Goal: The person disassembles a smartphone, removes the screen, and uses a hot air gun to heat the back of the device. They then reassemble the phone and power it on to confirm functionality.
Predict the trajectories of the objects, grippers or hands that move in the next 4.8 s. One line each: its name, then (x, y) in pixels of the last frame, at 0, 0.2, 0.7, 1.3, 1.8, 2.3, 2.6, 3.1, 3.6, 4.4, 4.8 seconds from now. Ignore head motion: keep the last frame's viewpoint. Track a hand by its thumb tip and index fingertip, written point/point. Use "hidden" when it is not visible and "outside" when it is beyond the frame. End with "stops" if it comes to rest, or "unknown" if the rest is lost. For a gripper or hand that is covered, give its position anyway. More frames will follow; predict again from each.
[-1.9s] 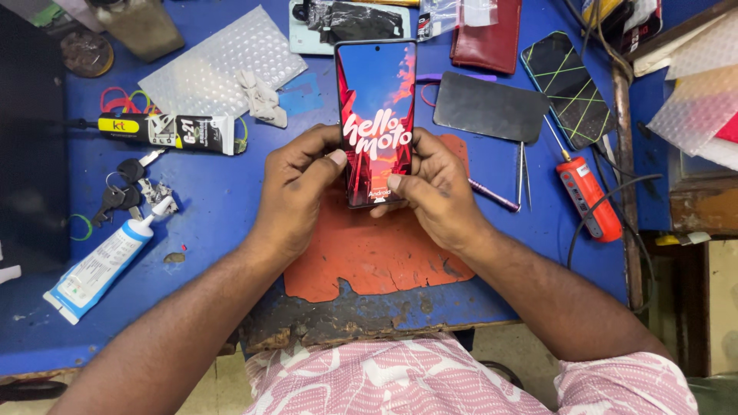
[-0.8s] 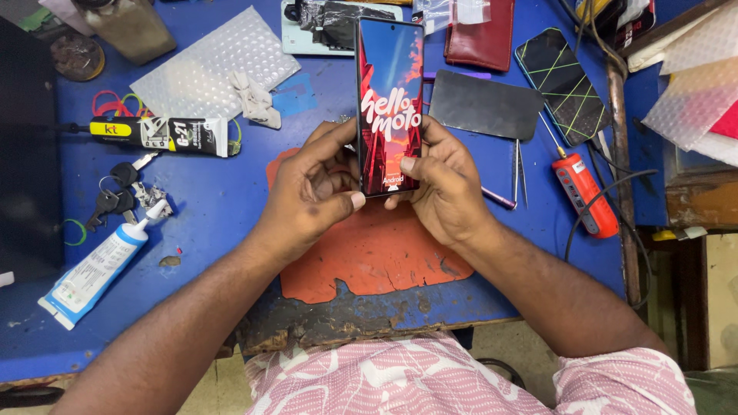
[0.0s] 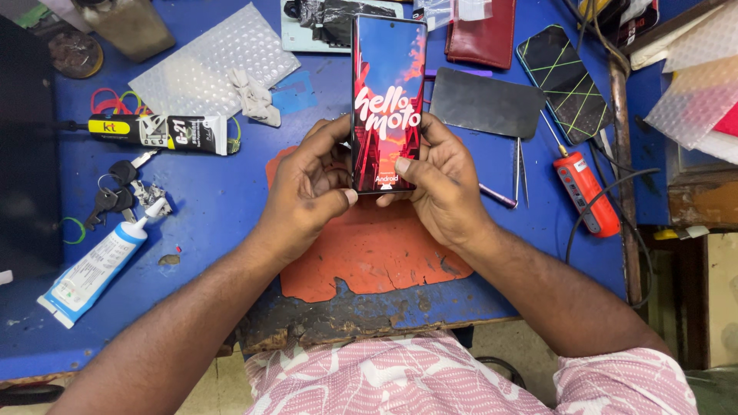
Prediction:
Motorola smartphone with open back: (387, 105) (386, 108) (374, 121) (373, 125) (374, 128) (351, 146) (339, 160) (336, 163) (337, 165) (360, 140) (359, 142)
left hand: (350, 198)/(361, 116) (350, 196)/(360, 116) (350, 156)/(350, 150) (352, 157)/(351, 155) (353, 160)/(352, 158) (310, 124)/(293, 99) (307, 120)/(280, 131) (305, 121)/(276, 136) (312, 124)/(278, 137) (313, 131)/(319, 125) (311, 129)/(319, 127)
right hand: (400, 160)/(394, 115) (399, 161)/(392, 116) (389, 175)/(385, 132) (390, 173)/(384, 138) (390, 174)/(383, 142) (377, 189)/(369, 153) (369, 201)/(363, 168) (369, 202)/(362, 166) (369, 201)/(362, 167) (380, 184)/(371, 146) (381, 185)/(370, 149)

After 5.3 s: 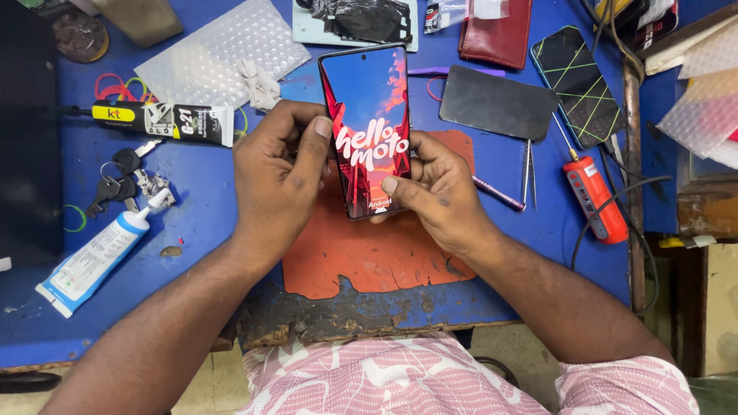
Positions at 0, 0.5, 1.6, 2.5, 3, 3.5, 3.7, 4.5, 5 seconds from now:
Motorola smartphone with open back: (369, 133) (374, 126) (315, 129) (333, 133) (329, 130) (333, 140) (331, 144) (339, 151) (338, 149)
red rotary tool with long metal tip: (595, 199) (595, 199) (595, 199) (578, 190) (601, 187) (491, 229) (477, 229) (468, 234) (465, 231)
small flat metal blade: hidden hidden (413, 151) (456, 218) stops
left hand: (324, 121)/(331, 126) (333, 128)/(337, 132) (350, 154)/(367, 116) (360, 156)/(377, 118) (358, 158)/(372, 121) (328, 141)/(372, 126) (310, 124)/(374, 127) (304, 120)/(375, 136) (301, 113)/(375, 132)
right hand: (389, 178)/(381, 140) (392, 174)/(384, 139) (416, 163)/(416, 151) (560, 204)/(593, 172) (580, 201)/(624, 173) (469, 237)/(484, 203) (463, 229)/(472, 205) (445, 243)/(461, 213) (451, 243)/(453, 205)

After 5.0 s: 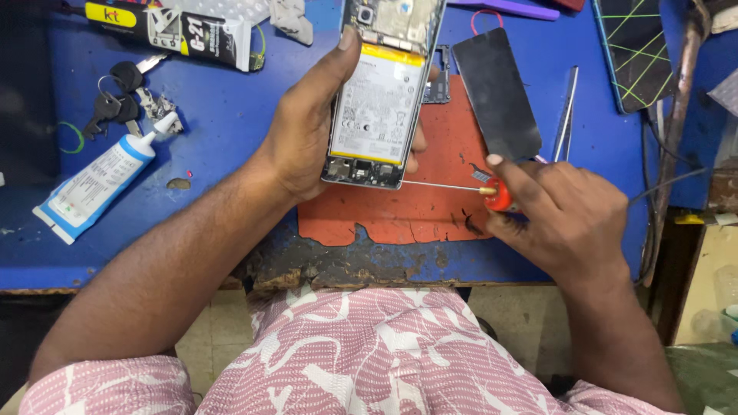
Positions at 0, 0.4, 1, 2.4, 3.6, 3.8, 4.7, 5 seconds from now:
Motorola smartphone with open back: (382, 81) (390, 90) (384, 87) (388, 91) (385, 83) (382, 81) (320, 53) (314, 47)
red rotary tool with long metal tip: (503, 196) (497, 202) (501, 200) (486, 210) (497, 205) (487, 204) (460, 204) (450, 202)
left hand: (345, 24)/(428, 64) (357, 29)/(428, 79) (347, 34)/(422, 75) (345, 30)/(428, 67) (336, 26)/(429, 63) (327, 30)/(426, 61) (248, 37)/(357, 13) (237, 39)/(346, 6)
right hand: (484, 207)/(499, 166) (474, 212)/(490, 175) (475, 212)/(500, 174) (481, 213)/(482, 180) (486, 208)/(494, 177) (480, 208)/(483, 174) (447, 205)/(452, 166) (438, 205)/(443, 167)

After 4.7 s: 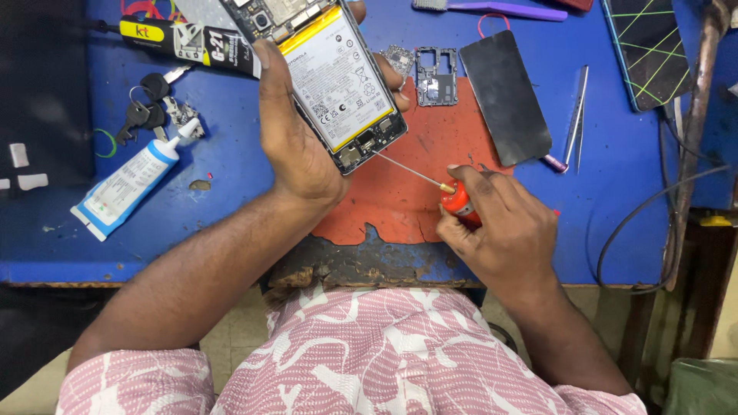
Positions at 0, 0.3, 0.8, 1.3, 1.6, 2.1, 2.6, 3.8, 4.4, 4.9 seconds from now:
Motorola smartphone with open back: (323, 63) (317, 58) (300, 54) (305, 48) (383, 75) (397, 90) (393, 90) (417, 117) (409, 110) (409, 107)
red rotary tool with long metal tip: (465, 206) (454, 204) (446, 205) (442, 210) (464, 188) (463, 189) (457, 196) (497, 159) (472, 179) (466, 192)
left hand: (253, 52)/(358, 24) (244, 54)/(348, 18) (232, 56)/(329, 6) (235, 46)/(337, 12) (312, 39)/(414, 55) (342, 47)/(431, 74) (340, 48)/(429, 71) (359, 74)/(449, 113) (355, 64)/(446, 100) (365, 70)/(444, 102)
right hand: (452, 208)/(456, 169) (444, 207)/(447, 170) (435, 208)/(436, 172) (428, 212)/(430, 176) (456, 191)/(459, 153) (450, 197)/(457, 155) (448, 202)/(448, 163) (484, 159)/(489, 120) (456, 182)/(470, 144) (455, 199)/(461, 160)

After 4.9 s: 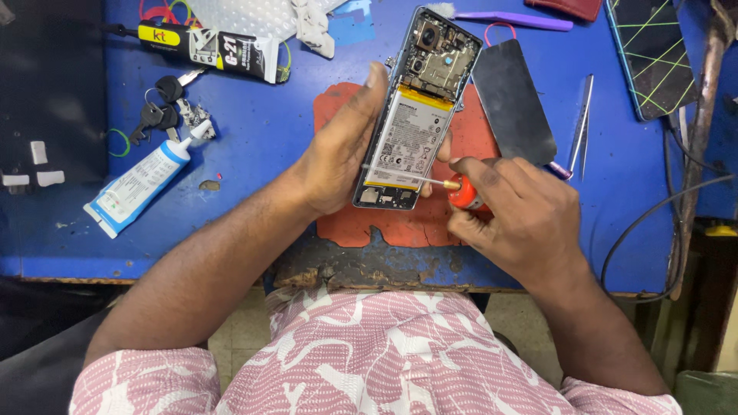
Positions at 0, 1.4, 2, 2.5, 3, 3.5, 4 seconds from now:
Motorola smartphone with open back: (415, 111) (432, 142) (431, 139) (426, 133) (427, 133) (429, 137) (432, 140)
red rotary tool with long metal tip: (470, 196) (546, 145) (540, 149) (534, 155) (528, 162) (551, 151) (558, 149)
left hand: (372, 74)/(449, 107) (436, 161)/(455, 137) (431, 157)/(449, 131) stops
right hand: (459, 202)/(466, 163) (532, 149)/(547, 108) (529, 154)/(544, 116) (522, 160)/(541, 119) (515, 167)/(536, 125) (536, 151)/(554, 114) (544, 153)/(563, 115)

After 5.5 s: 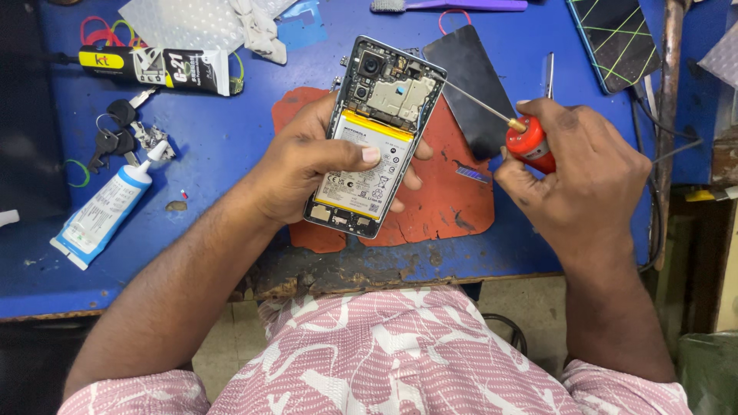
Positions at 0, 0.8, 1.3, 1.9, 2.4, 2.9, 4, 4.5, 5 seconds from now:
Motorola smartphone with open back: (374, 136) (371, 137) (371, 132) (367, 128) (364, 120) (356, 115) (347, 108) (345, 103) (331, 86)
red rotary tool with long metal tip: (532, 145) (522, 160) (498, 177) (489, 187) (479, 195) (479, 190) (460, 215) (456, 224) (600, 111)
left hand: (369, 156)/(402, 106) (367, 154)/(401, 106) (361, 149)/(384, 116) (359, 145)/(383, 113) (356, 140)/(379, 105) (349, 128)/(370, 88) (341, 119)/(359, 81) (340, 113)/(355, 74) (336, 104)/(343, 47)
right hand: (518, 147)/(529, 111) (507, 164)/(517, 127) (488, 179)/(497, 142) (480, 189)/(485, 153) (465, 199)/(477, 160) (466, 195)/(471, 161) (447, 220)/(451, 185) (447, 234)/(447, 193) (566, 119)/(606, 94)

